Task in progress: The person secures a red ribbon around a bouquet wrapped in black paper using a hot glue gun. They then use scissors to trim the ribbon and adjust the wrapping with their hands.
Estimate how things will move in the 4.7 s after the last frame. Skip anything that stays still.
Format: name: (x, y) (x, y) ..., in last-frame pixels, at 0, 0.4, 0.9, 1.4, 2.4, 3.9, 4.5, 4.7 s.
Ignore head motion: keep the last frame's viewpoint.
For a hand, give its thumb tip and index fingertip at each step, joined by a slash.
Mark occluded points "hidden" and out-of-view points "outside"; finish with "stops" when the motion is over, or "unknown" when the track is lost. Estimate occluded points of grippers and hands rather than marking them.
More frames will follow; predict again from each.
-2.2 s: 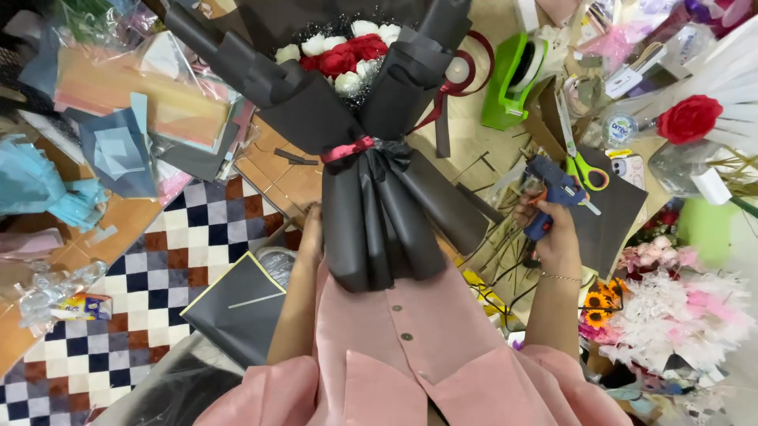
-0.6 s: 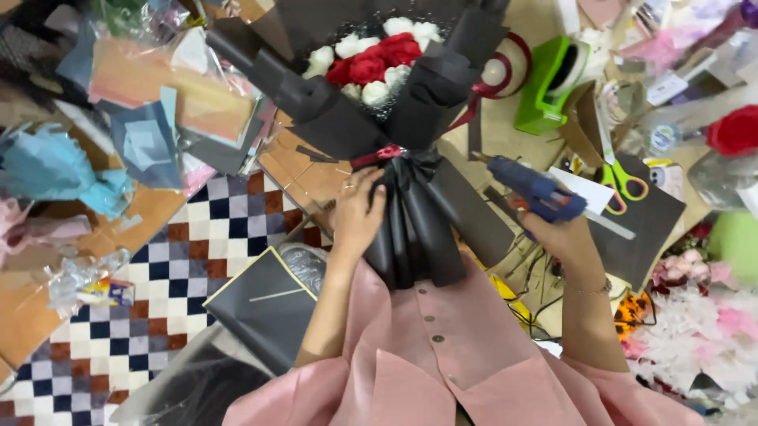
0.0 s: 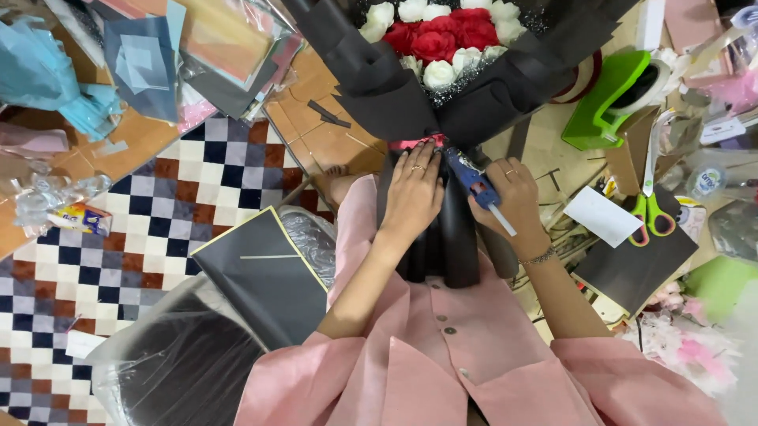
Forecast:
blue hot glue gun: (473, 180) (472, 174) (474, 176) (494, 178) (508, 180) (499, 183) (478, 172) (479, 177)
left hand: (439, 181)/(439, 154) (393, 175)/(407, 165) (388, 169)/(399, 174) (390, 177)/(396, 182) (395, 191)/(391, 195) (387, 198)/(387, 200) (367, 195)/(372, 192) (360, 196)/(368, 192)
right hand: (473, 189)/(487, 183) (473, 184)/(485, 180) (476, 190)/(487, 183) (492, 196)/(504, 190) (507, 198)/(516, 182) (493, 201)/(503, 183) (477, 187)/(484, 169) (477, 193)/(485, 177)

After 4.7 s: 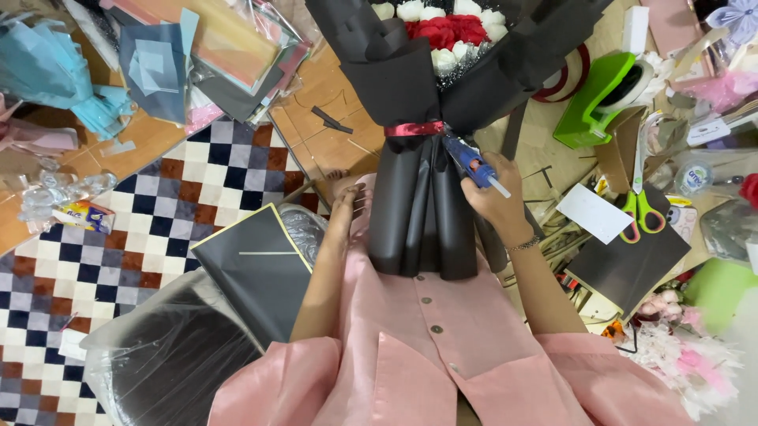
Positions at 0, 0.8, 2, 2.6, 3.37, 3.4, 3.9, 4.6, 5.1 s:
blue hot glue gun: (469, 161) (597, 174) (639, 213) (641, 208) (583, 196) stops
red satin ribbon: (415, 129) (415, 129) (415, 129) (415, 129) (415, 129) (415, 129) (415, 129) (417, 131) (430, 126)
small white card: (595, 213) (595, 213) (588, 202) (604, 191) (545, 156) stops
left hand: (357, 187)/(365, 184) (342, 173)/(351, 164) (344, 169)/(353, 159) (347, 173)/(355, 162) (351, 173)/(360, 162) (350, 172)/(359, 162) (339, 174)/(346, 162) (377, 176)/(381, 163) (373, 164)/(377, 152)
right hand: (468, 181)/(477, 165) (575, 194)/(582, 185) (609, 210)/(607, 212) (609, 204)/(609, 200) (558, 204)/(558, 211) (559, 204)/(560, 211) (549, 157)/(545, 149) (525, 125)/(526, 123) (554, 130)/(548, 136)

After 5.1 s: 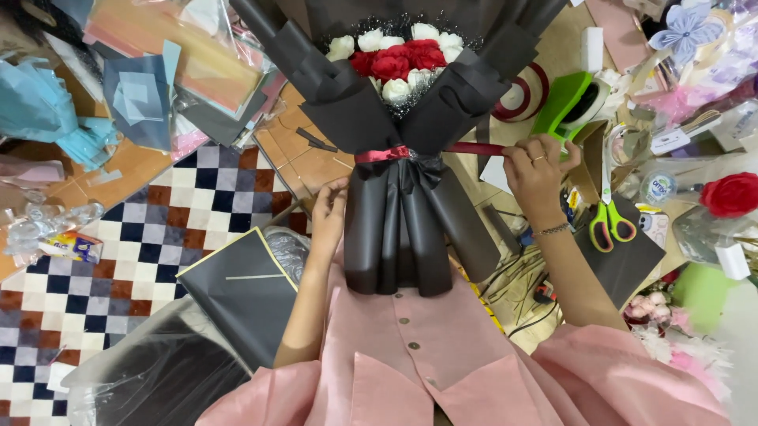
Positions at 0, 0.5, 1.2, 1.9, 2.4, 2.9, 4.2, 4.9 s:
left hand: (342, 190)/(346, 178) (344, 168)/(348, 164) (357, 171)/(362, 162) (425, 183)/(410, 169) (415, 174)/(410, 179) (392, 165)/(387, 168) (399, 179)/(410, 156) (406, 175)/(413, 146)
right hand: (514, 150)/(508, 157) (457, 174)/(452, 175) (406, 164)/(418, 169) (418, 170)/(425, 173) (452, 180)/(443, 159) (432, 184)/(425, 163) (432, 184)/(412, 161) (430, 183)/(415, 161)

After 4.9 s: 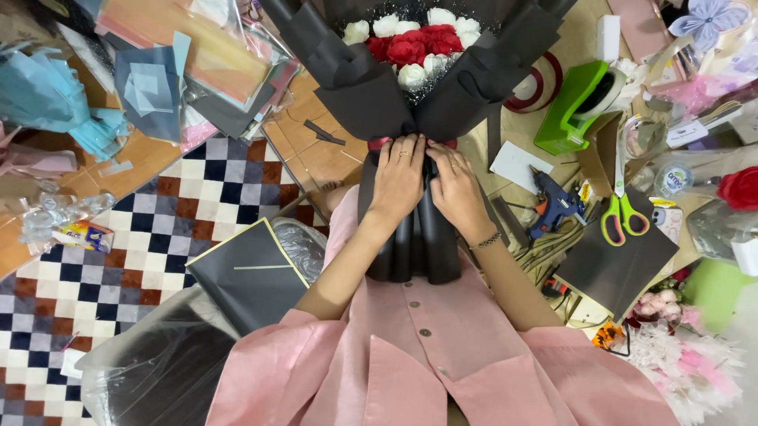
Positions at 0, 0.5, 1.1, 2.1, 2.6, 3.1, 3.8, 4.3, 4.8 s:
green-handled scissors: (619, 198) (619, 198) (619, 198) (619, 198) (619, 198) (619, 198) (620, 200) (615, 199) (605, 253)
left hand: (417, 165)/(424, 136) (420, 165)/(424, 137) (418, 168)/(424, 139) (421, 166)/(424, 138) (379, 168)/(387, 154) (391, 169)/(394, 147) (408, 166)/(400, 140) (411, 161)/(404, 140) (420, 165)/(414, 140)
right hand: (440, 173)/(426, 151) (443, 169)/(432, 152) (445, 165)/(438, 145) (442, 168)/(433, 144) (433, 168)/(423, 141) (420, 164)/(413, 137) (605, 232)/(631, 219) (611, 222)/(630, 209) (586, 274)/(589, 260)

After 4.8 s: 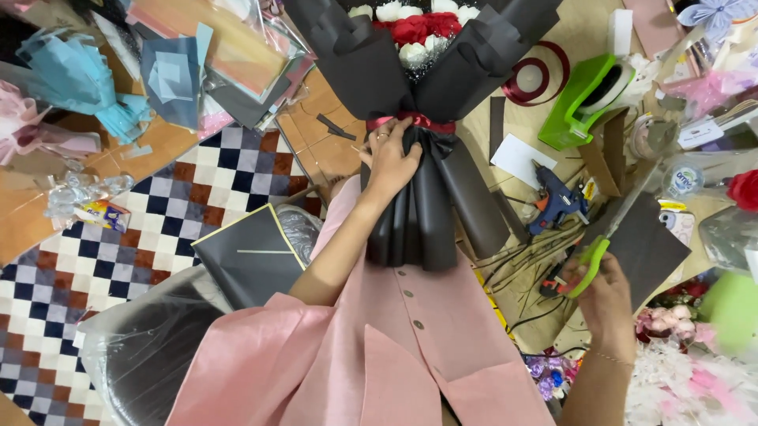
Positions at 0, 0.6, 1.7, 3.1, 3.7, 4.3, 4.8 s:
green-handled scissors: (602, 243) (442, 208) (427, 193) (433, 180) (438, 185) (430, 177) (428, 173)
left hand: (416, 145)/(412, 120) (410, 140)/(408, 117) (409, 134)/(408, 120) (403, 119)/(393, 120) (402, 118)/(393, 120) (404, 117)/(400, 122) (403, 118)/(400, 123)
right hand: (582, 264)/(587, 251) (456, 219)/(422, 216) (428, 206)/(406, 201) (444, 199)/(428, 197) (454, 200)/(428, 200) (444, 196)/(422, 194) (440, 191)/(418, 191)

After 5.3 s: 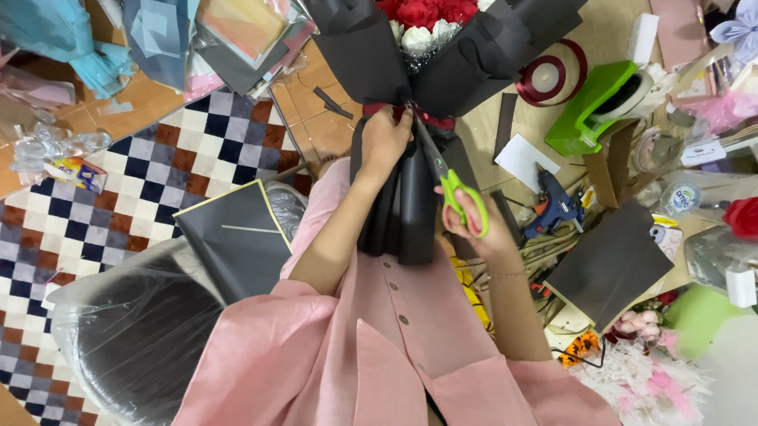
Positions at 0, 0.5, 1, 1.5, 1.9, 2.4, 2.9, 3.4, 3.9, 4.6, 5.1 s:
green-handled scissors: (447, 176) (449, 161) (446, 160) (445, 161) (444, 164) (442, 167) (439, 166) (435, 166) (428, 170) (426, 180) (422, 175)
rose bouquet wrapped in black paper: (411, 90) (404, 86) (404, 85) (404, 84) (404, 85) (404, 87) (403, 86) (402, 87) (402, 87) (401, 89) (391, 92)
red satin ribbon: (405, 112) (400, 110) (399, 108) (400, 107) (400, 108) (399, 109) (399, 108) (398, 107) (397, 108) (395, 109) (387, 114)
left hand: (405, 110)/(399, 114) (409, 112)/(411, 120) (412, 116)/(416, 123) (413, 117)/(417, 124) (410, 120)/(415, 130) (414, 127)/(418, 137) (416, 132)/(419, 139) (411, 134)/(416, 142) (400, 122)/(403, 130) (395, 118)/(397, 122) (391, 125)/(399, 129)
right hand: (457, 191)/(438, 189) (465, 171)/(442, 177) (465, 169)/(437, 175) (461, 172)/(435, 178) (460, 176)/(434, 180) (461, 175)/(432, 180) (456, 177)/(429, 182) (452, 176)/(423, 183) (447, 181)/(415, 187) (436, 196)/(414, 195) (433, 191)/(411, 189)

